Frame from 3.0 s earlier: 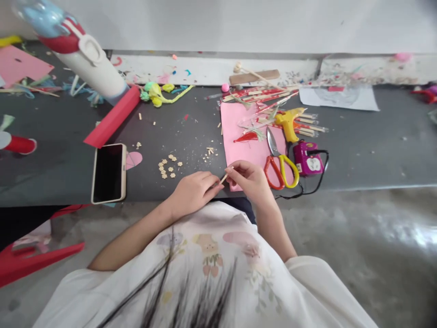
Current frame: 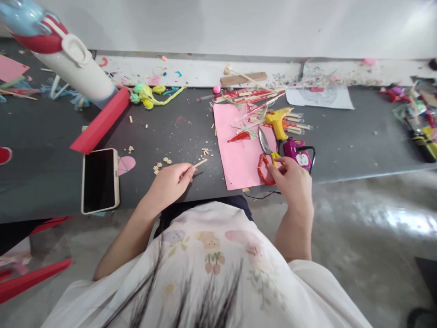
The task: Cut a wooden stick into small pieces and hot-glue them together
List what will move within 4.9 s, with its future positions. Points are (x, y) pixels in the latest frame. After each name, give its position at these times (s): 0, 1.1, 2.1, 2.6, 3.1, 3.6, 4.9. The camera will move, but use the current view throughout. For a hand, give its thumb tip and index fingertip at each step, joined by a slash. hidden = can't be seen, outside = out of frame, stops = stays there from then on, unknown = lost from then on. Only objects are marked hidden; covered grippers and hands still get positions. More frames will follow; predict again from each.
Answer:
long thin wooden stick: (198, 165) (212, 177) (232, 147) (223, 149) (214, 153) stops
yellow hot glue gun: (277, 120) (277, 120) (277, 120) (277, 120) (277, 120) (277, 120) (286, 113)
left hand: (195, 169)/(194, 178) (211, 179)/(207, 189) (192, 168)/(192, 166) (201, 163)/(200, 166) (203, 161)/(201, 165) (200, 161)/(202, 164) (196, 167)/(199, 168)
right hand: (271, 163)/(272, 166) (217, 174)/(217, 175) (251, 152)/(251, 154) (232, 162)/(235, 163) (242, 163)/(244, 167) (270, 144)/(270, 145) (276, 126)/(293, 122)

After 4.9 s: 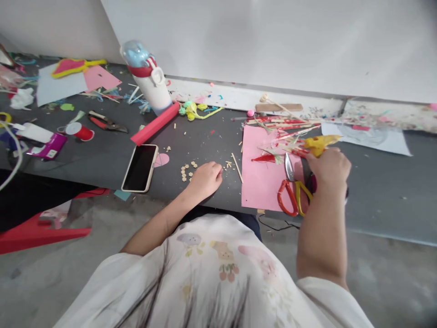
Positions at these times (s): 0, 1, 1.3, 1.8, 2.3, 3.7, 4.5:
yellow hot glue gun: (320, 144) (310, 147) (383, 130) (351, 161) (281, 182) (276, 186) (268, 187)
left hand: (218, 174)/(220, 177) (216, 178)/(218, 177) (221, 176)/(224, 176) (232, 168)/(229, 165) (232, 163)/(228, 160) (225, 159)/(222, 154) (215, 170)/(217, 171)
right hand: (307, 154)/(327, 154) (300, 166)/(315, 148) (354, 152)/(366, 145) (330, 175)/(327, 171) (272, 198)/(261, 197) (268, 202)/(255, 199) (262, 198)/(251, 200)

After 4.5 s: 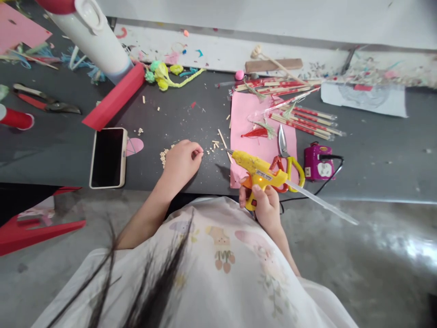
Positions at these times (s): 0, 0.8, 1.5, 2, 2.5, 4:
left hand: (198, 154)/(202, 155) (207, 152)/(207, 155) (216, 147)/(211, 152) (214, 147)/(211, 150) (216, 146)/(212, 148) (215, 145)/(211, 146)

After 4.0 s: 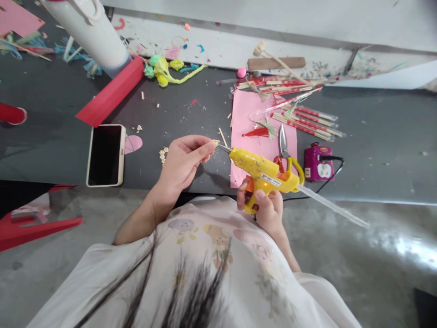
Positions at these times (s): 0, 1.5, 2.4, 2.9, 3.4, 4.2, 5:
yellow hot glue gun: (264, 174) (263, 139) (266, 145) (267, 149) stops
small cut wooden piece: (216, 144) (204, 137) (201, 141) (201, 143) (195, 144) (200, 148) (200, 151)
left hand: (217, 144)/(213, 146) (204, 138)/(202, 138) (201, 141)/(199, 142) (201, 143)/(198, 143) (196, 145)/(194, 146) (199, 150)/(196, 152) (198, 151)/(198, 153)
right hand: (256, 189)/(243, 188) (267, 154)/(273, 136) (267, 160)/(275, 149) (231, 156)/(230, 158) (216, 149)/(215, 152) (205, 152)/(206, 152) (204, 155)/(206, 153)

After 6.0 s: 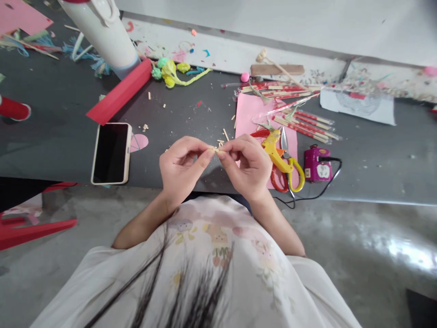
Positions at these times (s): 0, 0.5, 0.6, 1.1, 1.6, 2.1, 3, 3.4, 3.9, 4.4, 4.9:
small cut wooden piece: (214, 149) (212, 140) (213, 141) (215, 153) (220, 160) (222, 161) (222, 165) (221, 164) (222, 157) (225, 152) (228, 149)
small cut wooden piece: (217, 149) (213, 141) (214, 142) (219, 154) (222, 161) (224, 162) (224, 165) (223, 164) (223, 157) (226, 152) (229, 149)
left hand: (214, 149)/(212, 153) (214, 137)/(212, 149) (214, 139)/(212, 148) (216, 154)/(214, 156) (223, 167)/(219, 162) (223, 167)/(223, 163) (222, 168)/(222, 167) (223, 166)/(220, 166) (224, 158)/(218, 160) (220, 155)/(217, 146) (223, 158)/(221, 161)
right hand: (220, 153)/(220, 154) (225, 146)/(220, 143) (224, 145)/(218, 142) (223, 158)/(222, 157) (225, 162)/(225, 162) (224, 165)/(227, 162) (226, 168)/(225, 166) (226, 167)/(224, 164) (226, 162)/(224, 158) (227, 155)/(228, 155) (228, 151)/(228, 152)

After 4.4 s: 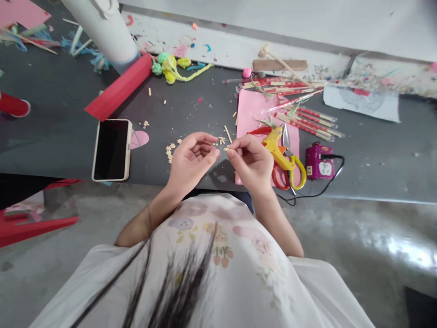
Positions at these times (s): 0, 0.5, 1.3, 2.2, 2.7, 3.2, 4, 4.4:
small cut wooden piece: (226, 149) (229, 146) (267, 129) (240, 146) (234, 154) (233, 154) (234, 160) (234, 162)
small cut wooden piece: (227, 149) (230, 146) (269, 129) (242, 146) (236, 154) (235, 155) (236, 160) (235, 162)
left hand: (222, 151)/(218, 142) (224, 154)/(222, 158) (192, 147)/(193, 150) (227, 150)/(230, 146) (230, 155)/(231, 156) (232, 153)/(229, 155) (239, 160)/(233, 161) (237, 160)/(232, 165)
right hand: (228, 151)/(229, 151) (229, 148)/(229, 149) (269, 128)/(265, 133) (241, 146)/(241, 147) (237, 154)/(236, 156) (235, 155)/(236, 155) (238, 160)/(236, 158) (234, 164)/(237, 156)

